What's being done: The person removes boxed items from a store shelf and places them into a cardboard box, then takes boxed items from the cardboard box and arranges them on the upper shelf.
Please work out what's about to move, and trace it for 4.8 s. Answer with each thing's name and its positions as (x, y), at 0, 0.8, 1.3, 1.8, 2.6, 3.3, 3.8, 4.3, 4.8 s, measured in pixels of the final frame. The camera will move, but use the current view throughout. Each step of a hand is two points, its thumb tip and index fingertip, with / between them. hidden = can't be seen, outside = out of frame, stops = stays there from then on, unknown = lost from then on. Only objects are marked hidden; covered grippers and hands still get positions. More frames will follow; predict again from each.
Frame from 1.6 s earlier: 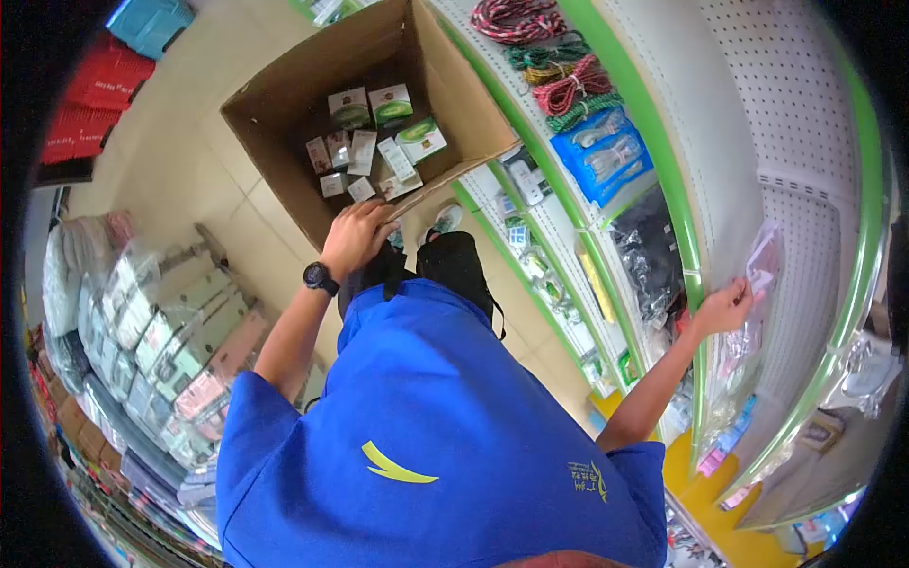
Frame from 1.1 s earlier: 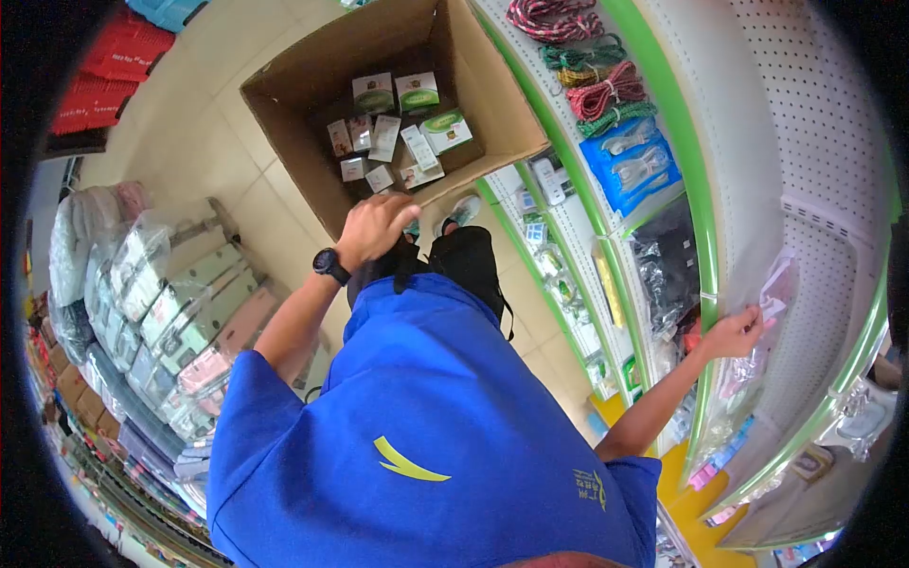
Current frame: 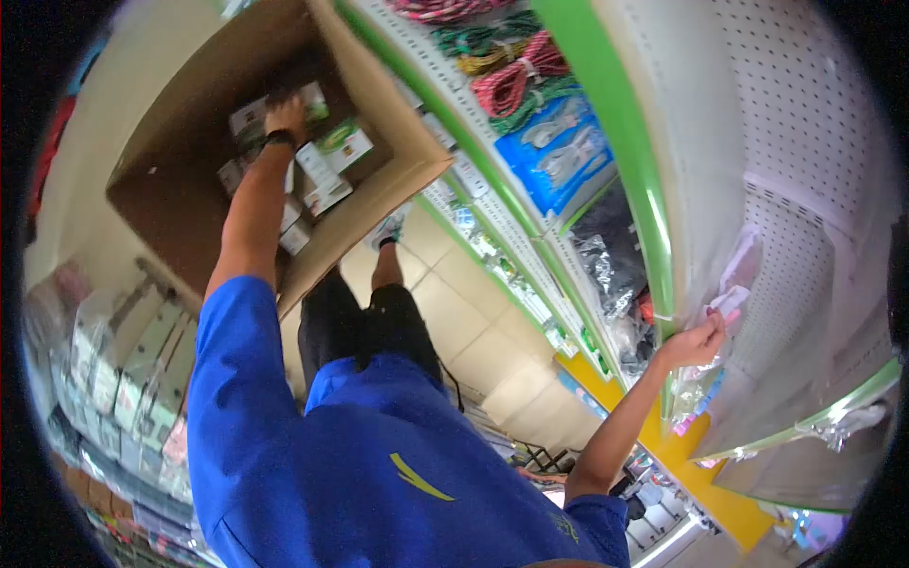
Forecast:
green and white light bulb box: (310, 102) (298, 78) hidden (810, 422) (774, 278) (776, 265) (770, 247) (751, 182) (769, 222)
left hand: (298, 117)/(295, 93) (273, 137)/(282, 29) unknown
right hand: (715, 320)/(714, 311) (712, 323)/(715, 315) (716, 319)/(716, 315) (716, 328)/(719, 322) (716, 347)/(717, 346) (718, 338)/(720, 335) (717, 333)/(718, 332) (715, 337)/(712, 338) (713, 338)/(712, 338)

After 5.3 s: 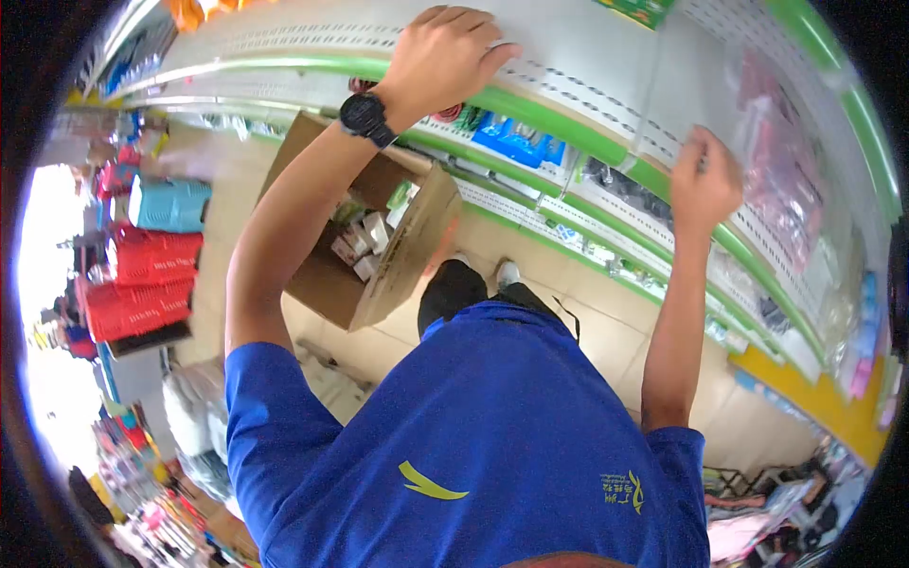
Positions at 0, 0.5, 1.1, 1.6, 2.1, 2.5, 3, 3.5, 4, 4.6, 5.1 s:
green and white light bulb box: (636, 10) (636, 10) (636, 10) (636, 10) (636, 10) outside outside outside outside stops
left hand: (512, 46)/(494, 36) (464, 42)/(457, 34) (445, 34)/(436, 34) (406, 6)/(399, 11) (402, 7)/(393, 20) (401, 6)/(393, 20) (410, 2)/(403, 14) (411, 2)/(404, 9) outside/(406, 4) outside/(417, 0) outside
right hand: (697, 135)/(697, 130) (700, 137)/(703, 131) (704, 142)/(704, 133) (691, 121)/(712, 109) outside outside outside outside (666, 39)/(693, 36) (666, 104)/(678, 116) (670, 112)/(675, 120)

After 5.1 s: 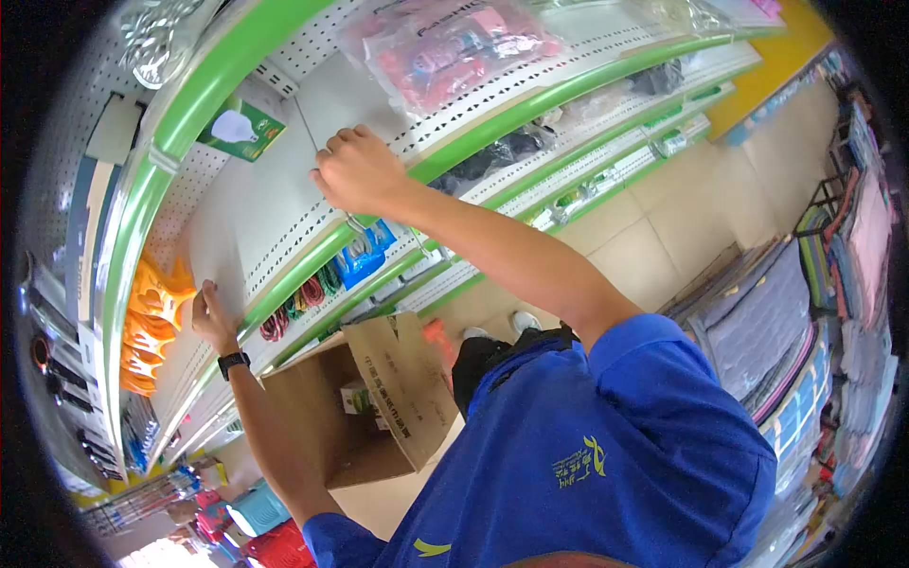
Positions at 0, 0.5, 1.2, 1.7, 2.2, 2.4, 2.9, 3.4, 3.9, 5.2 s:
green and white light bulb box: (371, 360) (371, 360) (371, 360) (371, 360) (371, 360) (371, 360) (371, 360) (371, 360) (371, 360) (345, 375)
left hand: (207, 283)/(210, 287) (202, 284)/(206, 286) (204, 284)/(209, 291) (203, 285)/(210, 289) (203, 285)/(209, 290) (203, 287)/(210, 291) (203, 288)/(209, 297) (208, 358)/(198, 356) (343, 405)/(329, 415) (356, 382)/(331, 388)
right hand: (319, 177)/(334, 168) (322, 179)/(339, 175) (333, 182)/(338, 179) (322, 176)/(339, 177) (323, 177)/(340, 177) (318, 174)/(333, 171) (309, 175)/(325, 166) (314, 170)/(320, 149) (313, 171)/(320, 150) (312, 172)/(316, 158)

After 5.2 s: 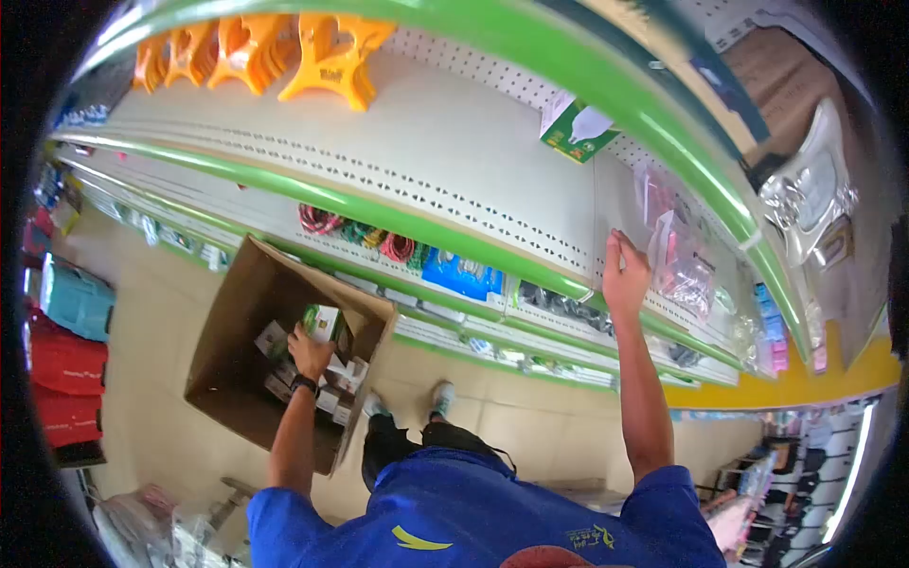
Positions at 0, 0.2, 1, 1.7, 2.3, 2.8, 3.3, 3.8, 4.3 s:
green and white light bulb box: (327, 328) (279, 336) (471, 257) (581, 176) (588, 170) (589, 158) (578, 158) (577, 170) (589, 160)
left hand: (330, 344)/(296, 323) (287, 361)/(243, 340) (415, 242)/(384, 128) (593, 94)/(596, 98) (594, 209)/(598, 168) (601, 190)/(599, 159) (590, 176)/(587, 148) (588, 179)/(573, 135) (223, 322)/(218, 307)
right hand: (613, 243)/(615, 235) (618, 244)/(617, 240) (628, 251)/(624, 249) (625, 254)/(621, 256) (626, 251)/(618, 258) (624, 253)/(618, 262) (626, 252)/(619, 260) (630, 250)/(625, 253) (613, 244)/(612, 238)

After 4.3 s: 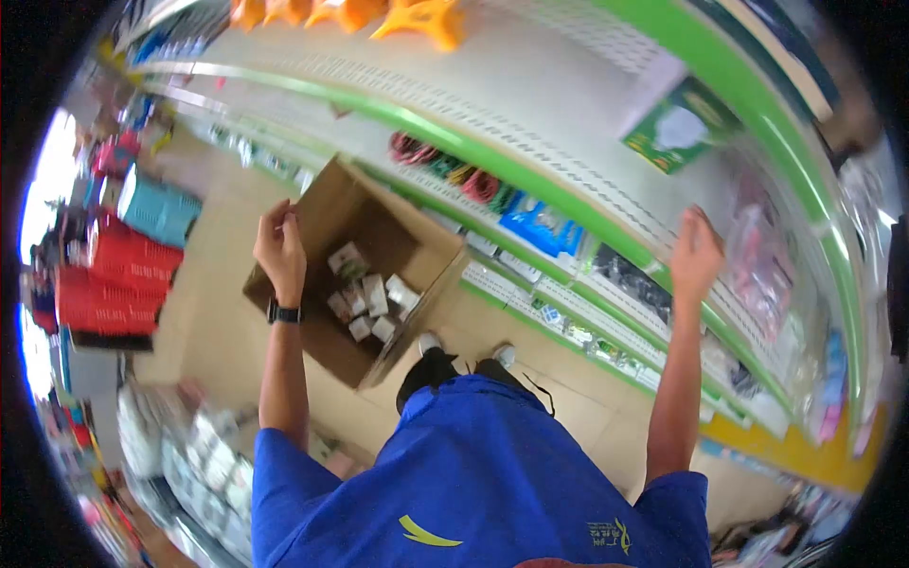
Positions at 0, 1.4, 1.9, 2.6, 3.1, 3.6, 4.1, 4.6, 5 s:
green and white light bulb box: (348, 261) (354, 243) (305, 254) (605, 144) (692, 172) (682, 168) (685, 167) (675, 168) (675, 168)
left hand: (287, 217)/(286, 203) (344, 262)/(335, 230) (293, 261)/(253, 208) (598, 56)/(606, 43) (721, 137)/(715, 76) (686, 153)/(676, 97) (681, 147)/(670, 127) (448, 168)/(439, 121) (253, 286)/(236, 298)
right hand: (689, 218)/(690, 213) (693, 215)/(690, 215) (688, 218)/(693, 217) (703, 228)/(699, 231) (701, 225)/(695, 231) (704, 230)/(698, 236) (686, 227)/(697, 219) (678, 229)/(682, 219) (704, 221)/(705, 216)

